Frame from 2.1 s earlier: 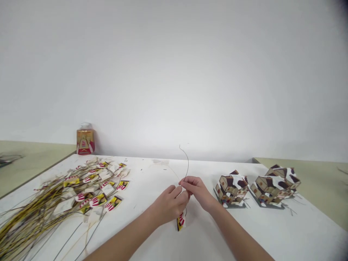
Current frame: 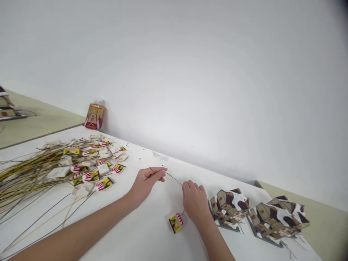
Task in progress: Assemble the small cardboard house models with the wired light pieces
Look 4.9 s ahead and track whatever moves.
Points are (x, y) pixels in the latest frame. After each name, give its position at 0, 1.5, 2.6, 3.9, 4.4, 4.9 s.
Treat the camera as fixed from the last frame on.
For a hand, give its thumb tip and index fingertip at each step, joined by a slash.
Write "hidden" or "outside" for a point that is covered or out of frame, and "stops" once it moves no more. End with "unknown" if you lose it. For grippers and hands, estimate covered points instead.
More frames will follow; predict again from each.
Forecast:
yellow wired light piece with red-striped awning: (176, 223) (181, 228) stops
left hand: (166, 170)/(167, 170) (171, 185)/(171, 185) (171, 186)/(172, 189) (167, 186)/(169, 189) (169, 189)/(170, 192) (169, 191)/(175, 181)
right hand: (186, 188)/(185, 191) (177, 189)/(174, 191) (179, 187)/(179, 188) (175, 190)/(174, 190) (176, 188)/(174, 191) (183, 184)/(181, 184)

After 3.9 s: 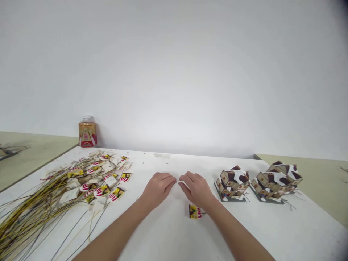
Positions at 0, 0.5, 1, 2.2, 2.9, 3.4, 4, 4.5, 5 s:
yellow wired light piece with red-striped awning: (195, 212) (195, 212) (195, 211) (199, 208) (197, 212) (197, 213) (197, 215) (195, 221) (195, 221)
small cardboard house model: (232, 184) (232, 184) (232, 184) (218, 188) (197, 187) (198, 186) (191, 184) (179, 183) (174, 175)
left hand: (173, 181)/(176, 183) (175, 183)/(178, 185) (176, 184)/(180, 174) (177, 191)/(180, 187) (184, 199)/(180, 171) (184, 198)/(183, 176) (188, 201)/(184, 175) (182, 193)/(172, 167) (174, 176)/(168, 167)
right hand: (181, 182)/(181, 182) (182, 181)/(181, 184) (188, 175)/(186, 176) (222, 160)/(221, 161) (199, 174)/(195, 174) (222, 162)/(221, 161) (202, 163)/(203, 167) (194, 168)/(194, 171) (192, 173)/(191, 174)

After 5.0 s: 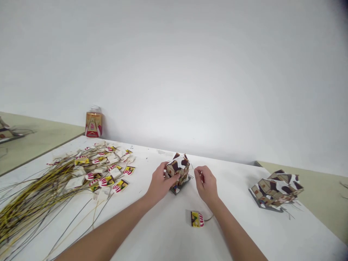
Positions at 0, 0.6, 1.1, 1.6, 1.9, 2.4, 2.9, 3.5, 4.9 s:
left hand: (179, 173)/(173, 164) (177, 169)/(174, 166) (177, 168)/(174, 166) (175, 168)/(173, 166) (176, 168)/(173, 166) (177, 168)/(174, 167) (176, 166)/(174, 167) (176, 165)/(173, 165) unknown
right hand: (197, 172)/(195, 173) (189, 178)/(186, 181) (190, 181)/(185, 182) (195, 190)/(184, 183) (191, 186)/(184, 182) (189, 184)/(186, 184) (191, 183)/(185, 182) (189, 182)/(183, 180) (198, 180)/(191, 182)

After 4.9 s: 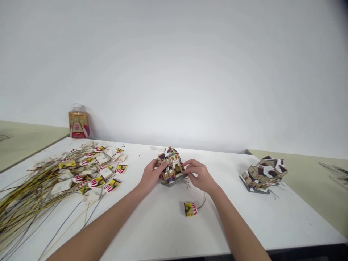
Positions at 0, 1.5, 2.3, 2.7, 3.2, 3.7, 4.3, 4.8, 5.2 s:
yellow wired light piece with red-striped awning: (190, 210) (190, 209) (195, 198) (195, 199) (195, 202) (193, 198) (194, 197) (189, 180) (187, 169)
small cardboard house model: hidden hidden (172, 167) (171, 168) (170, 168) (170, 167) (169, 166) (165, 161) (163, 159)
right hand: (190, 173)/(183, 176) (194, 167)/(192, 169) (191, 166)/(189, 168) (186, 173)/(182, 175) (188, 182)/(178, 177) (182, 177)/(179, 176) (178, 179)/(176, 173) (184, 183)/(173, 180) (189, 163)/(187, 176)

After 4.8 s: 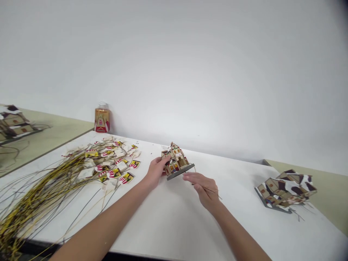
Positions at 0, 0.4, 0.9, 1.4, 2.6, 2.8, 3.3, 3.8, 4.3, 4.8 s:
yellow wired light piece with red-striped awning: (200, 183) (198, 171) (195, 158) (183, 153) (188, 167) stops
left hand: (173, 154)/(170, 159) (169, 153)/(168, 157) (172, 154)/(173, 157) (174, 155)/(175, 158) (177, 159)/(173, 158) (177, 160)/(173, 157) (178, 161)/(174, 157) (179, 161)/(174, 156) stops
right hand: (195, 184)/(185, 180) (202, 165)/(198, 178) (195, 168)/(198, 158) (196, 169)/(196, 157) (188, 172)/(193, 171) (187, 173)/(193, 174) stops

